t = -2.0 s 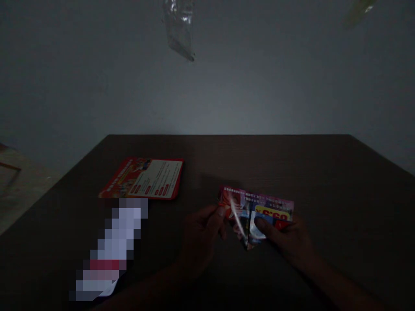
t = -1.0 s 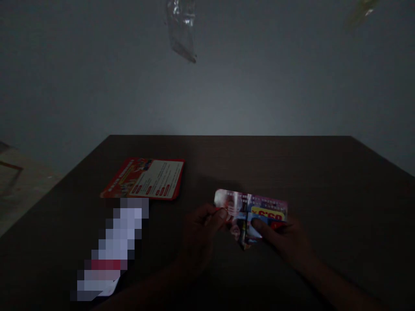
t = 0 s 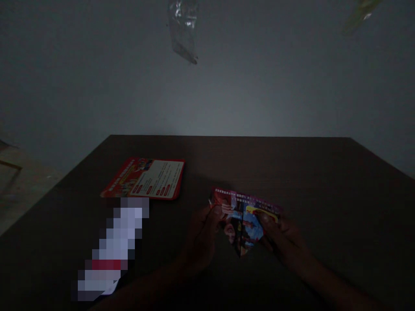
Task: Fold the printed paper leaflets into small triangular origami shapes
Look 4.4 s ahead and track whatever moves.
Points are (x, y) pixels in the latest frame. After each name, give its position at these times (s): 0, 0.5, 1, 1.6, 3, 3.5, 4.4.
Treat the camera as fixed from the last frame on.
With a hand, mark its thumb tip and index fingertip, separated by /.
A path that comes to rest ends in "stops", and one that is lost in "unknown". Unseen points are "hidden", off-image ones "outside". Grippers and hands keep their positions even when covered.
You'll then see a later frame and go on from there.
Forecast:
folded colorful paper leaflet: (243, 218) (244, 218) (238, 212) (244, 218) (237, 213) (237, 214) (234, 211)
left hand: (220, 207)/(227, 221) (217, 202)/(218, 223) (231, 222)/(233, 224) (226, 209)/(227, 203) (228, 229)/(236, 212) (226, 228)/(234, 220) (226, 222)/(226, 223)
right hand: (261, 216)/(270, 249) (262, 216)/(268, 247) (270, 212)/(258, 231) (260, 213)/(258, 218) (255, 227)/(244, 203) (256, 230)/(244, 220) (255, 222)/(247, 220)

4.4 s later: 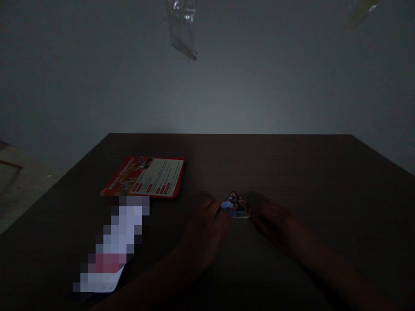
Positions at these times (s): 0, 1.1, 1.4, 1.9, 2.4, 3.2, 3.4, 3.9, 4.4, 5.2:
left hand: (227, 219)/(227, 221) (232, 214)/(231, 212) (232, 214)/(229, 213) (233, 216)/(228, 211) (230, 216)/(229, 205) (218, 214)/(219, 206) (217, 213)/(217, 206) (217, 216)/(212, 210) (217, 215)/(210, 212) (217, 216)/(210, 214)
right hand: (255, 219)/(248, 218) (245, 214)/(244, 206) (244, 213)/(244, 205) (244, 215)/(244, 204) (245, 213)/(246, 200) (249, 213)/(250, 196) (250, 214)/(251, 196) (252, 214)/(253, 195) (257, 212)/(256, 198) (256, 211)/(258, 214)

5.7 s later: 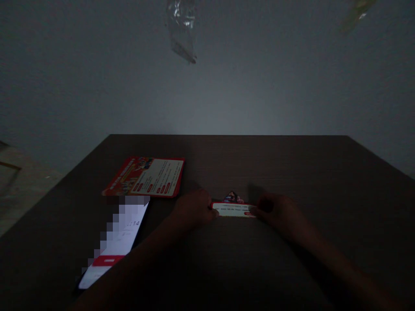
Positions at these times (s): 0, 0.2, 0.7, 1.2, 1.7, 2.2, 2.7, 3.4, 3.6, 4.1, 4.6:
folded colorful paper leaflet: (232, 206) (233, 206) (232, 206) (232, 206) (234, 206) (243, 194) (244, 194) (251, 197) (248, 193) stops
left hand: (216, 214)/(210, 213) (216, 215)/(210, 214) (216, 214)/(209, 212) (215, 214)/(209, 214) (218, 212)/(217, 208) (228, 202)/(227, 202) (225, 201)/(223, 203) (228, 210)/(225, 209) (227, 205)/(221, 209) stops
right hand: (254, 209)/(257, 212) (255, 208)/(256, 206) (248, 210)/(254, 212) (250, 211)/(254, 211) (252, 209)/(252, 199) (259, 204)/(256, 203) (261, 202)/(258, 205) (271, 217)/(273, 216) (266, 210)/(267, 206) (264, 202)/(268, 205) (264, 200)/(273, 201)

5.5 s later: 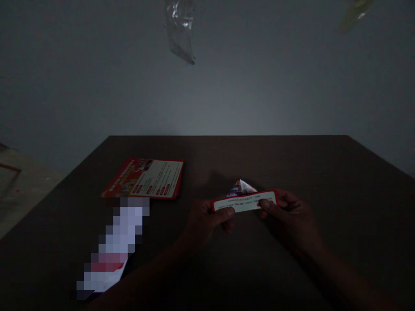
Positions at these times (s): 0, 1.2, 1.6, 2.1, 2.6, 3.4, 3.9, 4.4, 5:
folded colorful paper leaflet: (243, 197) (241, 195) (239, 194) (254, 193) (253, 194) (242, 188) (245, 208) stops
left hand: (236, 210)/(236, 217) (239, 210)/(240, 218) (236, 208)/(237, 217) (239, 209)/(244, 211) (232, 204)/(239, 203) (221, 197)/(227, 204) (237, 227)/(242, 228) (235, 223)/(237, 225) (230, 221)/(230, 213)
right hand: (263, 202)/(266, 196) (267, 194)/(267, 195) (273, 195)/(262, 202) (255, 201)/(255, 212) (253, 205)/(253, 217) (268, 195)/(267, 189) (249, 224)/(240, 221) (249, 222)/(239, 223) (247, 224)/(236, 223)

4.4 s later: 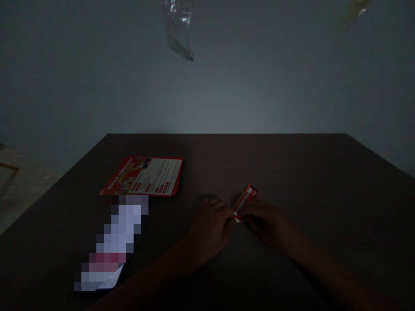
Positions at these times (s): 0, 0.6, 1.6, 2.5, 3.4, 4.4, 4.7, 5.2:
left hand: (233, 220)/(236, 222) (229, 218)/(229, 211) (229, 212)/(230, 212) (228, 213)/(228, 211) (227, 214)/(228, 213) (231, 216)/(232, 218) (232, 224)/(235, 220) (231, 231)/(237, 224)
right hand: (247, 219)/(238, 220) (246, 220)/(235, 219) (240, 218)/(232, 208) (245, 214)/(237, 211) (245, 215)/(236, 213) (244, 219)/(238, 219) stops

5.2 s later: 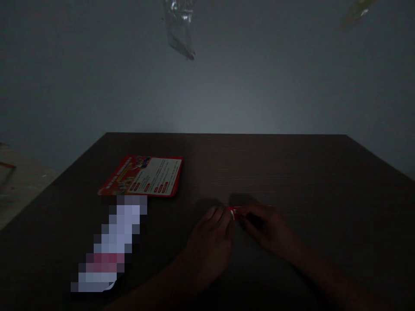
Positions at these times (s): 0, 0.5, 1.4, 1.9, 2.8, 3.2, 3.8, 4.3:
folded colorful paper leaflet: (241, 213) (241, 214) (240, 214) (241, 218) (235, 218) (231, 221) (229, 206) (220, 204)
left hand: (231, 232)/(237, 225) (232, 240)/(238, 229) (237, 246)/(237, 219) (232, 244)/(234, 222) (231, 236)/(230, 209) (228, 239)/(232, 211) (221, 227)/(228, 209) (238, 224)/(237, 222)
right hand: (244, 220)/(238, 221) (243, 220)/(236, 217) (242, 219)/(237, 218) (259, 206)/(255, 203) (262, 213)/(251, 210) (254, 226)/(250, 220) (252, 218)/(251, 213) (242, 224)/(247, 221)

